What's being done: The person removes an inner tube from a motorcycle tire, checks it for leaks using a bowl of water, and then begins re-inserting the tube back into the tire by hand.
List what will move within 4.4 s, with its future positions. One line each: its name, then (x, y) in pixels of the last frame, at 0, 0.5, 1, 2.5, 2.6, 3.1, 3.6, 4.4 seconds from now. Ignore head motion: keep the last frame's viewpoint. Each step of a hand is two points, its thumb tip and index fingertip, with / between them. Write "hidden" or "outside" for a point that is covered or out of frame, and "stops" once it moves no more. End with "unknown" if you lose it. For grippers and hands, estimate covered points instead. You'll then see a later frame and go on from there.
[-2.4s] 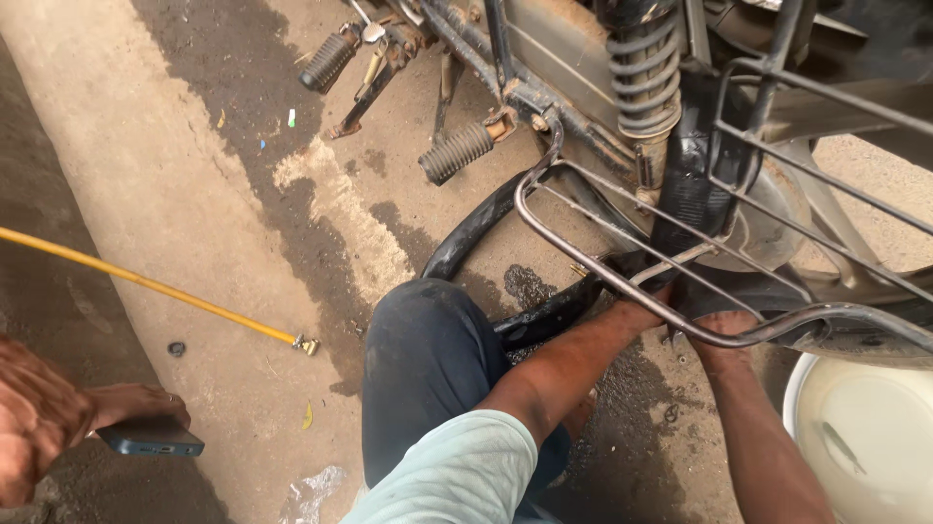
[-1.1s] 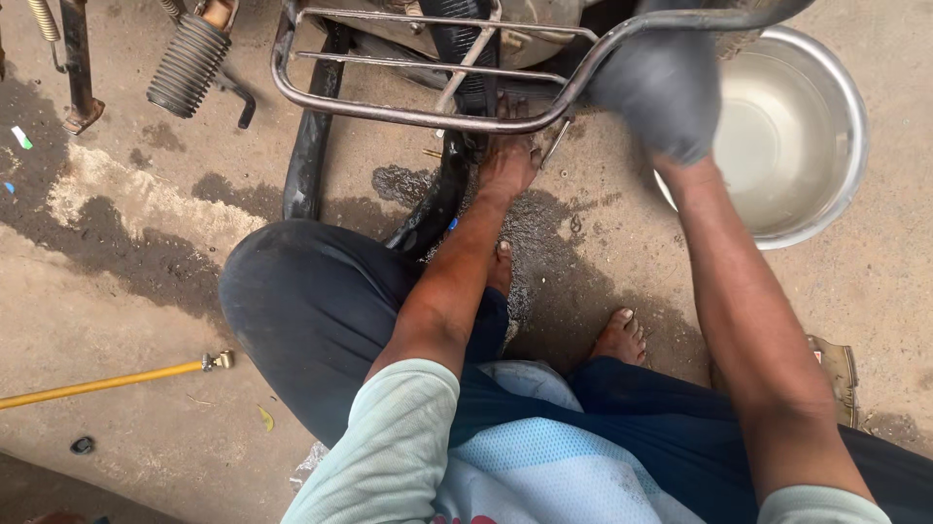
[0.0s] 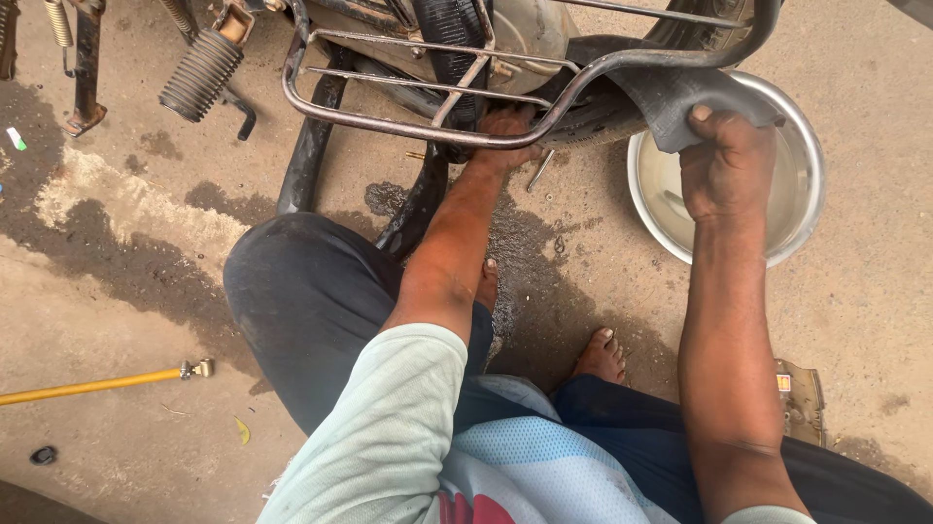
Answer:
flat black rubber strip: (671, 95) (705, 163) (580, 150) (598, 167) (594, 160) (589, 164) (593, 167) (550, 191)
left hand: (541, 158)/(528, 114) (533, 172)/(518, 133) (533, 171)/(510, 122) (498, 170)/(507, 134) (494, 168)/(505, 134) (489, 132)/(497, 102) (484, 135)/(485, 106) (451, 121)/(438, 92)
right hand: (706, 113)/(706, 87) (798, 198)/(794, 180) (646, 196)/(650, 172) (539, 128)/(525, 101) (533, 125)/(520, 100) (536, 137)/(531, 114) (540, 146)/(538, 124) (476, 160)/(477, 148)

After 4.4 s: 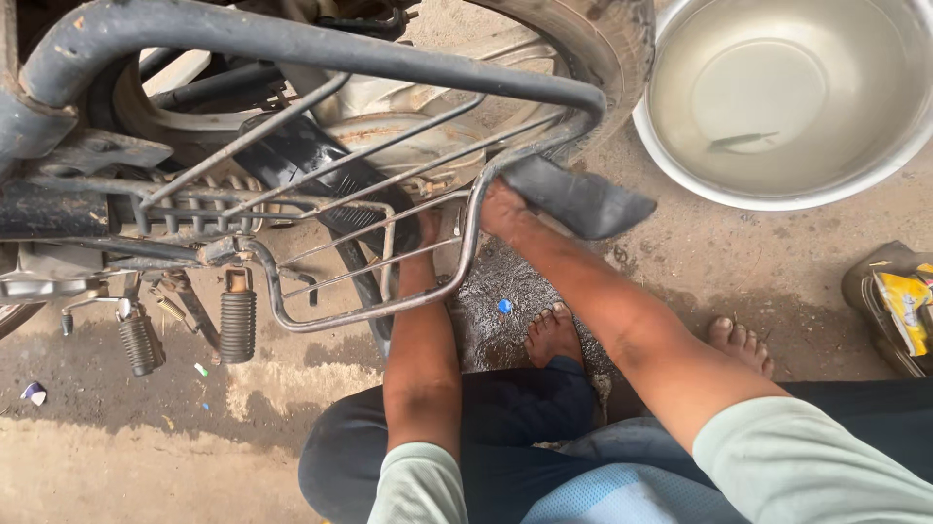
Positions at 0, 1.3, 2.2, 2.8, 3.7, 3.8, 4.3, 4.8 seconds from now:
flat black rubber strip: (576, 196) (551, 156) (510, 202) (515, 194) (532, 175) (536, 201) (527, 187) (543, 107)
left hand: (441, 199)/(421, 179) (466, 219)/(432, 189) (452, 217)/(433, 191) (470, 195)/(448, 179) (477, 182)/(455, 167) (478, 181)/(456, 167) (494, 210)/(466, 186) (499, 215)/(470, 190)
right hand: (489, 211)/(485, 197) (548, 149)/(560, 119) (447, 205)/(443, 182) (460, 194)/(463, 181) (443, 176)/(451, 165) (452, 182)/(460, 170) (495, 168)/(494, 151) (495, 146)/(497, 126)

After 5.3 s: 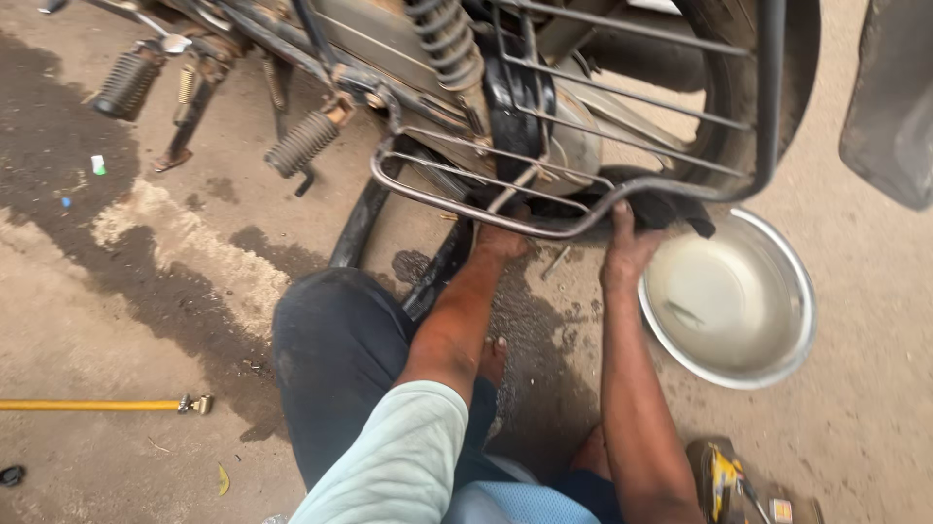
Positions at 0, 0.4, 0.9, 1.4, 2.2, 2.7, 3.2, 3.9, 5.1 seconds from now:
flat black rubber strip: (656, 207) (639, 219) (666, 252) (658, 247) (621, 232) (674, 238) (671, 260) (622, 254) (579, 250)
left hand: (533, 241)/(523, 213) (530, 244)/(519, 213) (522, 230)/(515, 210) (539, 219)/(521, 206) (556, 229)/(535, 207) (557, 245)/(539, 221) (576, 207)/(583, 211) (577, 225)/(575, 213) (567, 225)/(558, 203)
right hand: (621, 205)/(644, 193) (642, 213)/(632, 207) (685, 259)/(687, 263) (667, 251)/(669, 257) (529, 239)/(543, 214) (585, 229)/(589, 223) (567, 227)/(576, 228) (579, 231)/(584, 219) unknown

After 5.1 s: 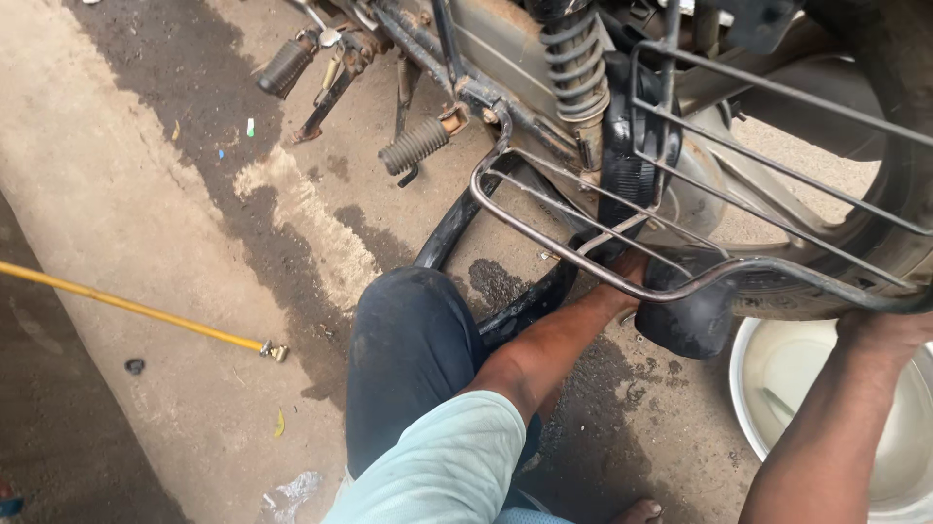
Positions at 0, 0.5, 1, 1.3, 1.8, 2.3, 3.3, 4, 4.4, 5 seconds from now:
flat black rubber strip: (685, 309) (616, 265) hidden hidden hidden hidden hidden hidden hidden hidden
left hand: (678, 279)/(675, 254) (611, 266)/(607, 251) (640, 252)/(628, 260) (650, 299)/(642, 278) (655, 302)/(644, 287) (668, 296)/(658, 270) (633, 319)/(627, 292) (658, 305)/(643, 255) (641, 301)/(649, 271) (681, 321)/(685, 272)

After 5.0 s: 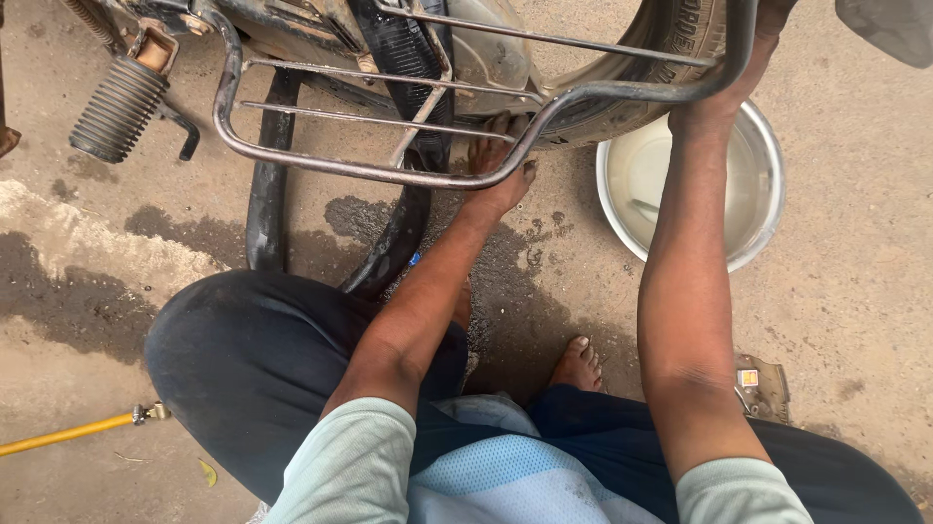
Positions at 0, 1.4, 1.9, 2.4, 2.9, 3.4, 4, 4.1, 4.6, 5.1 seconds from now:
motorcycle rear wheel with tire: (503, 51) (509, 68) (506, 41) (519, 61) (505, 45) (499, 41) (503, 47) (500, 46) (495, 46) (512, 47)
left hand: (534, 168)/(518, 115) (493, 152)/(463, 140) (523, 151)/(521, 151) (522, 138)/(527, 142) (528, 120)/(537, 152) (499, 115)/(507, 117) (524, 103)/(533, 112) (527, 99)/(537, 107) (466, 105)/(457, 122) (513, 102)/(515, 118)
right hand: (750, 18)/outside (678, 74)/(680, 51) (736, 33)/(705, 24) (710, 70)/(726, 31) (729, 68)/(706, 44) (684, 82)/(717, 54) (738, 17)/(734, 0) outside (600, 126)/(583, 118) (734, 47)/(729, 20)

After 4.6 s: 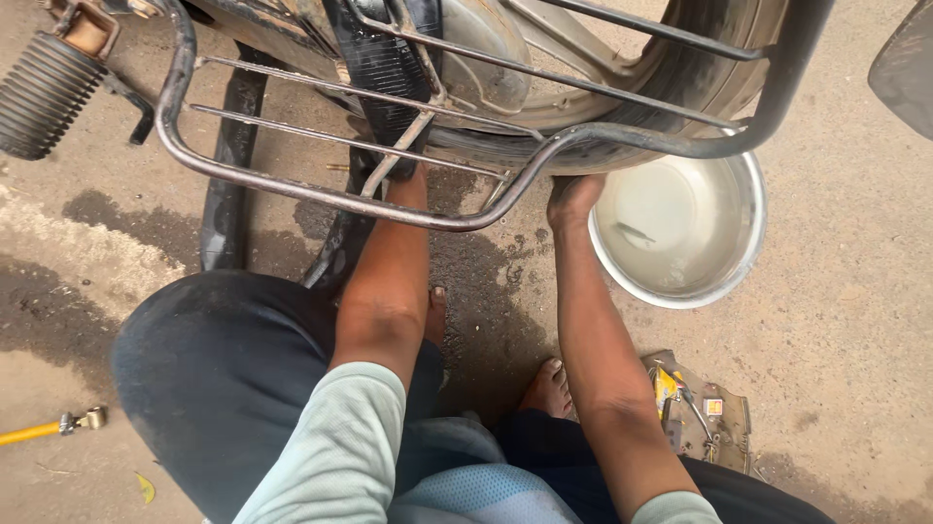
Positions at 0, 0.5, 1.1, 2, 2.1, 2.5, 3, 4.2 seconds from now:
black inner tube: (347, 237) (347, 237) (347, 237) (421, 251) (449, 264) (601, 465) (692, 387) (740, 316)
motorcycle rear wheel with tire: (503, 58) (520, 69) (539, 78) (508, 90) stops
left hand: (466, 115)/(456, 129) (517, 119)/(517, 133) (529, 140)/(534, 136) (442, 233)/(403, 187) (484, 219)/(463, 166) (670, 224)/(664, 189) (492, 217)/(488, 218) (430, 177)/(412, 173)
right hand: (606, 155)/(588, 142) (760, 105)/(757, 69) (779, 124)/(783, 81) (554, 268)/(549, 264) (523, 283)/(538, 261) (643, 293)/(717, 263) (892, 316)/(914, 277) outside

